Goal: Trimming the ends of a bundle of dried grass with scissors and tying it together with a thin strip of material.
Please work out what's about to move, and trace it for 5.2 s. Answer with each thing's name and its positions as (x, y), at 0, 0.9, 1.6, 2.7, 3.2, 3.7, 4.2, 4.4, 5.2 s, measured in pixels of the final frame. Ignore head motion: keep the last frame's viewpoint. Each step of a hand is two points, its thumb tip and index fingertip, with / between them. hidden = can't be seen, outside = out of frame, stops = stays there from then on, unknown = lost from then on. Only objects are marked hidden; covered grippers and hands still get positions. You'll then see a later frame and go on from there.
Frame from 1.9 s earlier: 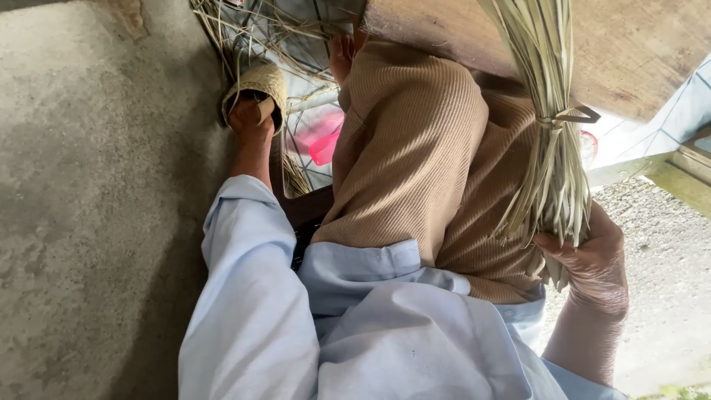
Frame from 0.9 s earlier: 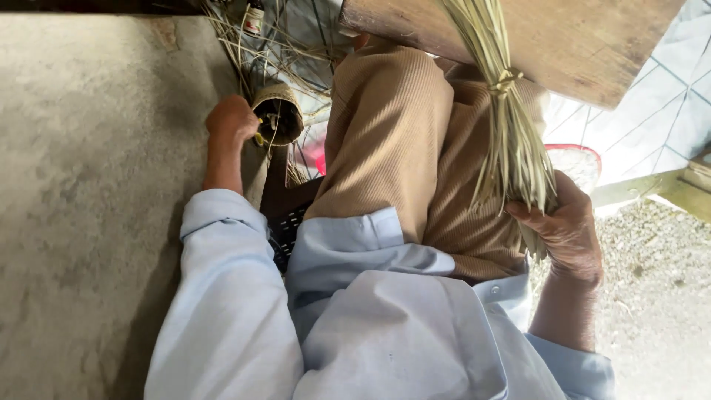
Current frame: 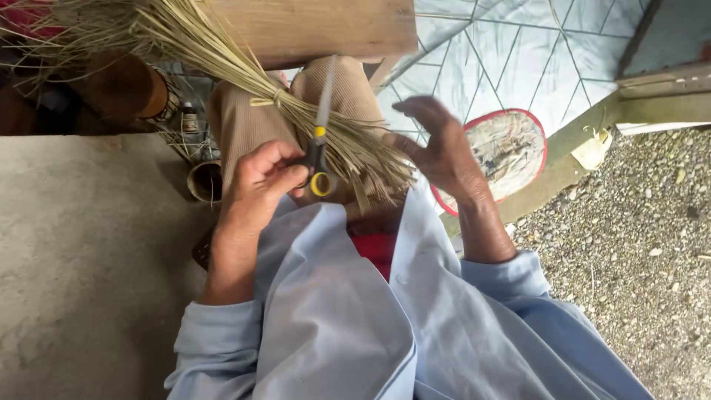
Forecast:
tied bundle of dried grass: (272, 96) (272, 96) (291, 91) (288, 95) (286, 97) (283, 96) stops
black and yellow scissors: (320, 133) (344, 150) (288, 71) (331, 117) (344, 124) (340, 127) (344, 162) (348, 178) (357, 197)
left hand: (307, 168)/(305, 159) (342, 204)/(360, 168) (328, 110)/(316, 94) (357, 154)/(343, 122) (359, 162)/(346, 128) (357, 163)/(344, 126) (352, 212)/(352, 187) (352, 222)/(354, 204) (352, 237)/(359, 224)
right hand: (379, 143)/(392, 106) (350, 148)/(342, 139) (382, 166)/(399, 139) (381, 174)/(394, 130) (399, 149)/(398, 146) (395, 143)/(393, 148) (395, 160)/(397, 153) (400, 160)/(396, 155) (396, 156)/(395, 148)

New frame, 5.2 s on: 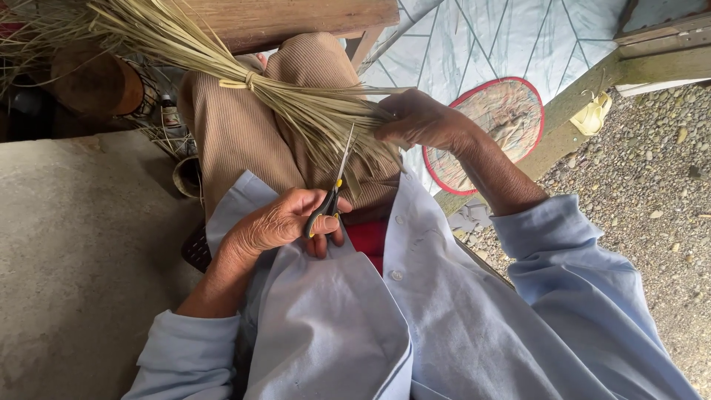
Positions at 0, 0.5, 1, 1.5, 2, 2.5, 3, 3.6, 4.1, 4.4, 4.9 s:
black and yellow scissors: (339, 183) (340, 183) (342, 183) (342, 181) (343, 172) (345, 166) (346, 159) (352, 149) stops
left hand: (335, 225)/(345, 211) (336, 225)/(345, 213) (337, 223)/(346, 213) (339, 220)/(346, 211) (342, 212)/(346, 206) (350, 205)/(339, 207) (350, 200)/(338, 202) (348, 197)/(335, 196) (345, 197)/(333, 198) (347, 189)/(331, 198) (355, 193)/(339, 199)
right hand: (379, 137)/(379, 128) (369, 110)/(377, 128) (383, 103)/(373, 130) (391, 103)/(374, 128) (384, 107)/(376, 135) (376, 118)/(374, 142) (371, 130)/(371, 146) (365, 136)/(371, 151) (366, 139)/(374, 154) (363, 144)/(371, 159) (367, 147)/(375, 163)

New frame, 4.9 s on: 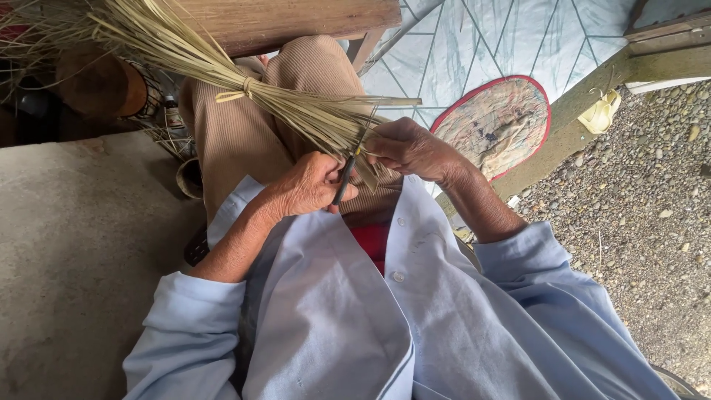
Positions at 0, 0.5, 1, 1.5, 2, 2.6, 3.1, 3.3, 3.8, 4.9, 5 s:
tied bundle of dried grass: (248, 87) (242, 88) (255, 79) (253, 77) (253, 77) (253, 77) (253, 77) (253, 77) (250, 78) (279, 61) (280, 60)
black and yellow scissors: (355, 152) (352, 153) (360, 142) (340, 182) (311, 186) (264, 151) (274, 149) (277, 152) (269, 149) (338, 38) (338, 35)
left hand: (355, 193)/(339, 198) (360, 189)/(341, 196) (367, 183)/(350, 186) (341, 234)/(343, 215) (329, 248)/(324, 214) (307, 204)/(305, 172) (308, 194)/(305, 172) (308, 195)/(305, 176) (302, 195)/(294, 183) (379, 79)/(360, 36) (376, 76)/(359, 35)
right hand: (367, 146)/(375, 162) (368, 148)/(378, 164) (386, 150)/(393, 159) (374, 70)/(354, 82) (166, 117)/(190, 135) (426, 75)/(410, 57) (356, 157)/(383, 119) (363, 151)/(387, 112) (352, 159)/(366, 68) (389, 143)/(405, 120) (391, 148)/(405, 139)

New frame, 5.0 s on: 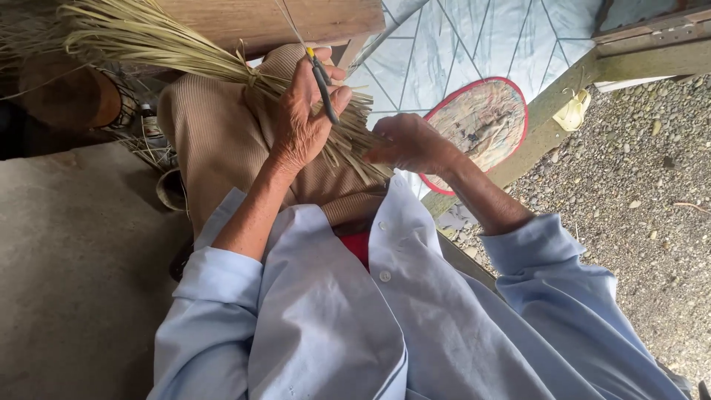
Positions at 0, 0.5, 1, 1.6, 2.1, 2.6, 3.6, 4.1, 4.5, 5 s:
tied bundle of dried grass: (253, 78) (245, 79) (247, 77) (244, 77) (241, 83) (234, 82) (235, 79) (238, 83) stops
black and yellow scissors: (310, 53) (331, 178) (332, 182) (330, 188) (335, 168) (337, 158) (344, 155) (347, 156) stops
left hand: (349, 92)/(330, 52) (334, 225)/(318, 222) (330, 224)/(325, 222) (328, 230)/(319, 229) (331, 209)/(326, 207) (330, 204)/(321, 202) (343, 199)/(321, 203) (348, 194)/(323, 203) (347, 193)/(328, 198) (348, 196)/(330, 202)
right hand: (369, 159)/(382, 150) (367, 139)/(372, 139) (370, 131)/(369, 130) (369, 140)/(373, 141) (366, 135)/(363, 151) (360, 143)/(361, 154) (364, 143)/(365, 155) (369, 148)/(366, 159) (366, 155)/(369, 168) (366, 157)/(372, 170)

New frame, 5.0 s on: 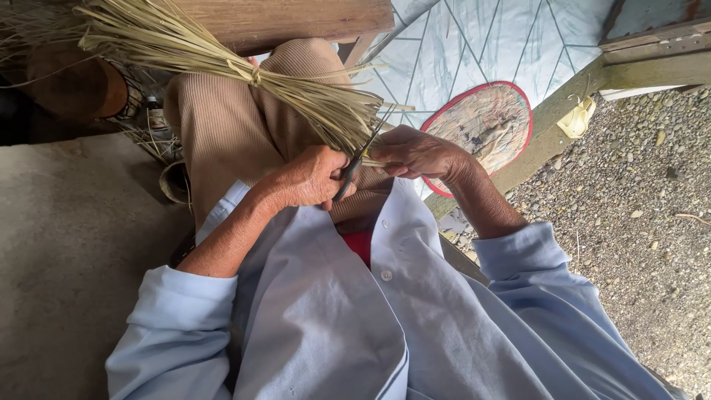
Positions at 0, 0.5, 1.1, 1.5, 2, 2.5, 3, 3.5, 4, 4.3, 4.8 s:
tied bundle of dried grass: (256, 77) (250, 80) (248, 78) (248, 78) (248, 78) (246, 74) (240, 73) (240, 78) (238, 73) (237, 80) (239, 82)
black and yellow scissors: (361, 153) (365, 169) (135, 183) (148, 153) (266, 147) (322, 194) (328, 188) (345, 162) (344, 161) (351, 157) (355, 156)
left hand: (357, 192)/(339, 198) (353, 204)/(343, 204) (213, 241)/(200, 200) (207, 212)/(209, 174) (295, 201)/(291, 175) (321, 236)/(311, 226) (334, 231)/(300, 229) (352, 201)/(326, 205) (340, 200)/(320, 203) (345, 196)/(323, 201) (352, 195)/(330, 203)
right hand: (376, 154)/(381, 167) (388, 145)/(389, 159) (209, 136)/(224, 121) (380, 100)/(376, 85) (358, 163)/(375, 116) (377, 137)/(375, 152) (373, 142)/(375, 151) (369, 151)/(373, 163) (374, 144)/(371, 159) (375, 147)/(373, 164) (374, 148)/(375, 165)

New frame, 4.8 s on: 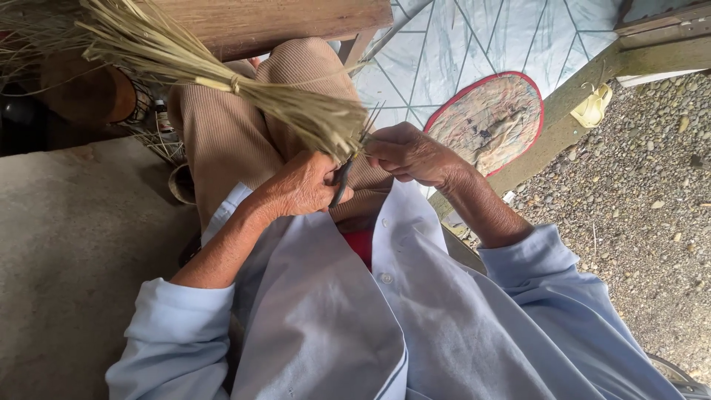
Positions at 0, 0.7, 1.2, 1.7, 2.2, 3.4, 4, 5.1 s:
tied bundle of dried grass: (235, 83) (229, 87) (229, 87) (229, 87) (229, 87) (233, 94) (202, 121) (254, 138)
black and yellow scissors: (352, 156) (349, 199) (215, 175) (285, 130) (247, 136) hidden hidden hidden
left hand: (350, 195)/(327, 203) (338, 246)/(334, 227) (250, 224)/(218, 223) (292, 173)/(268, 144) (207, 159)/(196, 139) (177, 234)/(178, 208) (271, 154)/(285, 107) (186, 123)/(201, 24)
right hand: (371, 147)/(372, 164) (389, 150)/(386, 163) (235, 141)/(210, 122) (283, 125)/(281, 132) (261, 123)/(253, 120) (271, 133)/(278, 70) (318, 150)/(323, 149) (225, 169)/(232, 128)

